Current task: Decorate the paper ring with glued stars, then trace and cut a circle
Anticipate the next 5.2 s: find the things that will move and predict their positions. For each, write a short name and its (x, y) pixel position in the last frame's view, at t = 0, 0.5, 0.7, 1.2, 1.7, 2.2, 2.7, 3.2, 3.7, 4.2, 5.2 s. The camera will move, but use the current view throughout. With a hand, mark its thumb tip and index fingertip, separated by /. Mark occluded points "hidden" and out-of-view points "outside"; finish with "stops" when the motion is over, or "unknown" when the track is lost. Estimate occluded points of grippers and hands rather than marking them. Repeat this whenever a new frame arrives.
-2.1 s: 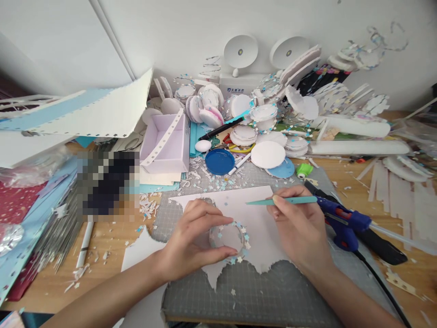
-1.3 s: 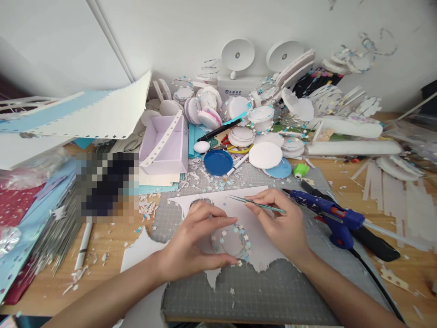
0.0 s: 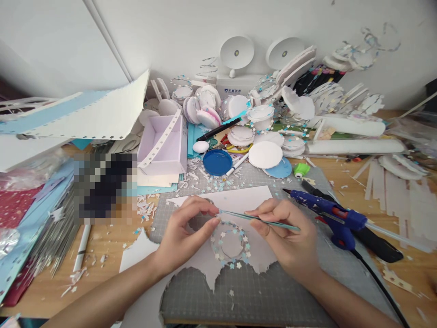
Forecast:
teal tweezers: (260, 220) (260, 223) (260, 222) (259, 218) (261, 220) (260, 220) (259, 220) (256, 225) (249, 247) (223, 250) (214, 220)
small blue paper star: (219, 211) (218, 214) (219, 216) (222, 223) (222, 220) (222, 221) (222, 221) (219, 223) (210, 225) (202, 214) (191, 197)
left hand: (217, 218)/(219, 214) (215, 217)/(218, 216) (216, 219)/(219, 218) (218, 224)/(223, 226) (218, 224)/(223, 225) (218, 223)/(222, 224) (217, 222)/(222, 225) (215, 227)/(221, 227) (212, 233)/(220, 223) (214, 245)/(223, 245) (201, 200)/(200, 219)
right hand: (255, 219)/(265, 227) (253, 224)/(264, 230) (254, 222)/(264, 225) (263, 211)/(272, 218) (257, 219)/(267, 221) (257, 219)/(268, 222) (256, 217)/(267, 222) (251, 228)/(264, 230) (250, 251)/(259, 274) (232, 262)/(240, 281) (250, 227)/(242, 214)

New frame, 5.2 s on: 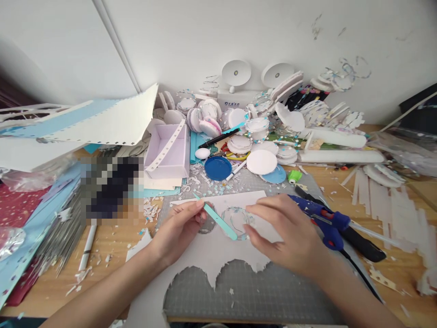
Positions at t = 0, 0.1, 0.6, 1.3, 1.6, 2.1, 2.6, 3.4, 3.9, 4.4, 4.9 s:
teal tweezers: (217, 219) (220, 223) (256, 229) (276, 223) (272, 230) (270, 232) (267, 223) (265, 225) (265, 226) (269, 254) (241, 252)
small blue paper star: (197, 198) (200, 198) (222, 201) (224, 213) (224, 219) (226, 228) (227, 227) (225, 231) (224, 229) (219, 229) (214, 228)
left hand: (205, 200)/(204, 218) (207, 203)/(206, 220) (216, 214)/(223, 212) (220, 221)/(222, 216) (221, 226)/(221, 221) (223, 230)/(222, 222) (224, 230)/(225, 228) (222, 231)/(226, 232) (227, 235)/(227, 232) (226, 246)/(226, 247) (222, 240)/(223, 235)
right hand: (249, 225)/(243, 212) (233, 230)/(224, 214) (246, 230)/(232, 219) (267, 221)/(274, 223) (264, 228)/(273, 226) (263, 231)/(270, 230) (267, 218)/(276, 220) (262, 221)/(273, 225) (264, 221)/(274, 225) (267, 251)/(265, 248) (247, 260)/(253, 282)

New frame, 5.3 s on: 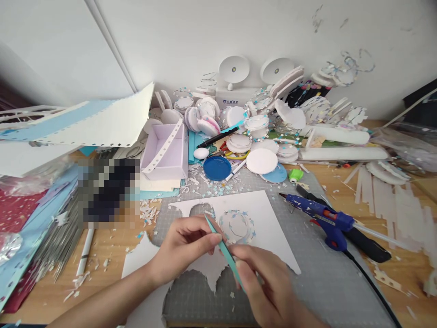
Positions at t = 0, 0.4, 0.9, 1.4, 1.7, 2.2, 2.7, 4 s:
teal tweezers: (225, 251) (202, 255) (225, 268) (282, 187) (245, 178) (228, 176) (229, 182) (246, 213)
left hand: (222, 236)/(224, 246) (208, 228)/(210, 244) (223, 240)/(225, 250) (229, 256)/(245, 235) (225, 249)/(241, 237) (216, 247)/(234, 238) (216, 243)/(234, 240) (208, 212)/(212, 215)
right hand: (239, 265)/(227, 263) (249, 241)/(245, 238) (239, 278)/(222, 274) (267, 190)/(270, 187) (240, 179)/(241, 179) (225, 178)/(221, 179) (225, 183)/(225, 186) (244, 217)/(249, 218)

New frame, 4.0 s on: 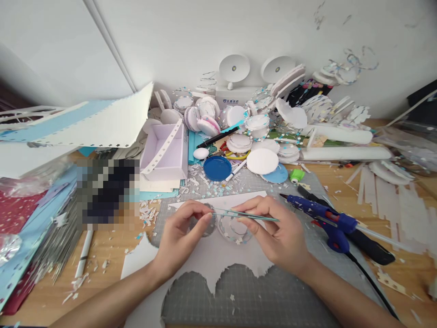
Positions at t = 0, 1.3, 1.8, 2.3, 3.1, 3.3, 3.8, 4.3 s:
teal tweezers: (246, 215) (225, 219) (237, 218) (269, 219) (263, 228) (263, 227) (225, 249) (223, 255)
small blue paper star: (212, 210) hidden hidden (228, 216) (223, 225) (223, 225) (208, 222) (212, 222)
left hand: (207, 214)/(212, 217) (189, 208)/(194, 205) (189, 207)/(194, 206) (213, 222)/(219, 219) (218, 227)/(223, 234) (219, 228)/(224, 234) (224, 233)/(232, 254) (225, 238)/(237, 269)
right hand: (244, 219)/(248, 221) (233, 220)/(231, 228) (238, 219)/(239, 225) (268, 220)/(276, 224) (264, 230)/(271, 232) (264, 228)/(271, 232) (248, 265)/(244, 273) (234, 282)/(228, 285)

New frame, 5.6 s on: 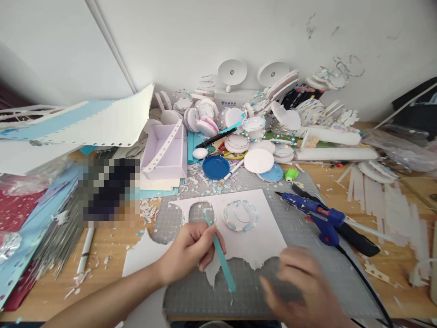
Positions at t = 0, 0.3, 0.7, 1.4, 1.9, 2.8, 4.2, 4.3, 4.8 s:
teal tweezers: (221, 253) (214, 257) (211, 263) (216, 263) (216, 264) stops
blue hot glue gun: (317, 213) (317, 213) (341, 209) (285, 220) (281, 221) (278, 219) (316, 206) stops
small blue paper star: (206, 211) (209, 210) (216, 219) (227, 233) (228, 234) (228, 234) (217, 222) (217, 221) (212, 218)
left hand: (219, 226)/(224, 258) (219, 227)/(217, 259) (225, 241)/(208, 270) (223, 255)/(203, 258) (222, 255)/(204, 258) (222, 256)/(204, 259) (225, 243)/(222, 276) (225, 241)/(223, 275) (217, 229)/(213, 269)
right hand: (268, 271)/(277, 282) (316, 230)/(342, 234) (316, 212)/(333, 230) (272, 223)/(276, 223) (268, 224)/(273, 222) (267, 223)/(272, 222) (307, 216)/(322, 220) unknown

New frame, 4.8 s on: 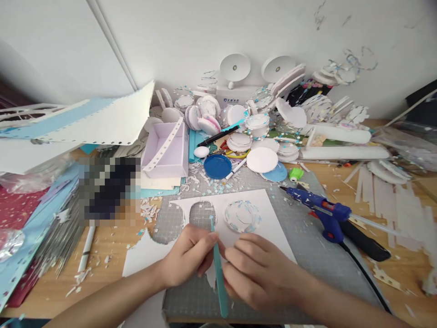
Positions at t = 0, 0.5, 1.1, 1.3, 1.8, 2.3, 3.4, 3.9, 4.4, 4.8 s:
teal tweezers: (218, 269) (229, 237) (266, 213) (259, 216) (258, 228) (262, 232) stops
star-decorated paper ring: (242, 217) (242, 217) (237, 221) (231, 224) (229, 228) (228, 232) stops
small blue paper star: (212, 219) (218, 217) (235, 213) (232, 220) (225, 237) (223, 231) (223, 233) (222, 233) (221, 233) hidden
left hand: (217, 230)/(213, 271) (219, 227)/(217, 264) (229, 241)/(231, 211) (229, 236)/(226, 207) (228, 236)/(227, 211) (231, 244)/(226, 218) stops
right hand: (230, 270)/(225, 270) (240, 253)/(232, 260) (263, 205)/(267, 209) (258, 209)/(262, 213) (256, 219)/(261, 224) (256, 224)/(258, 232) (253, 224)/(256, 231) (254, 226)/(257, 232) stops

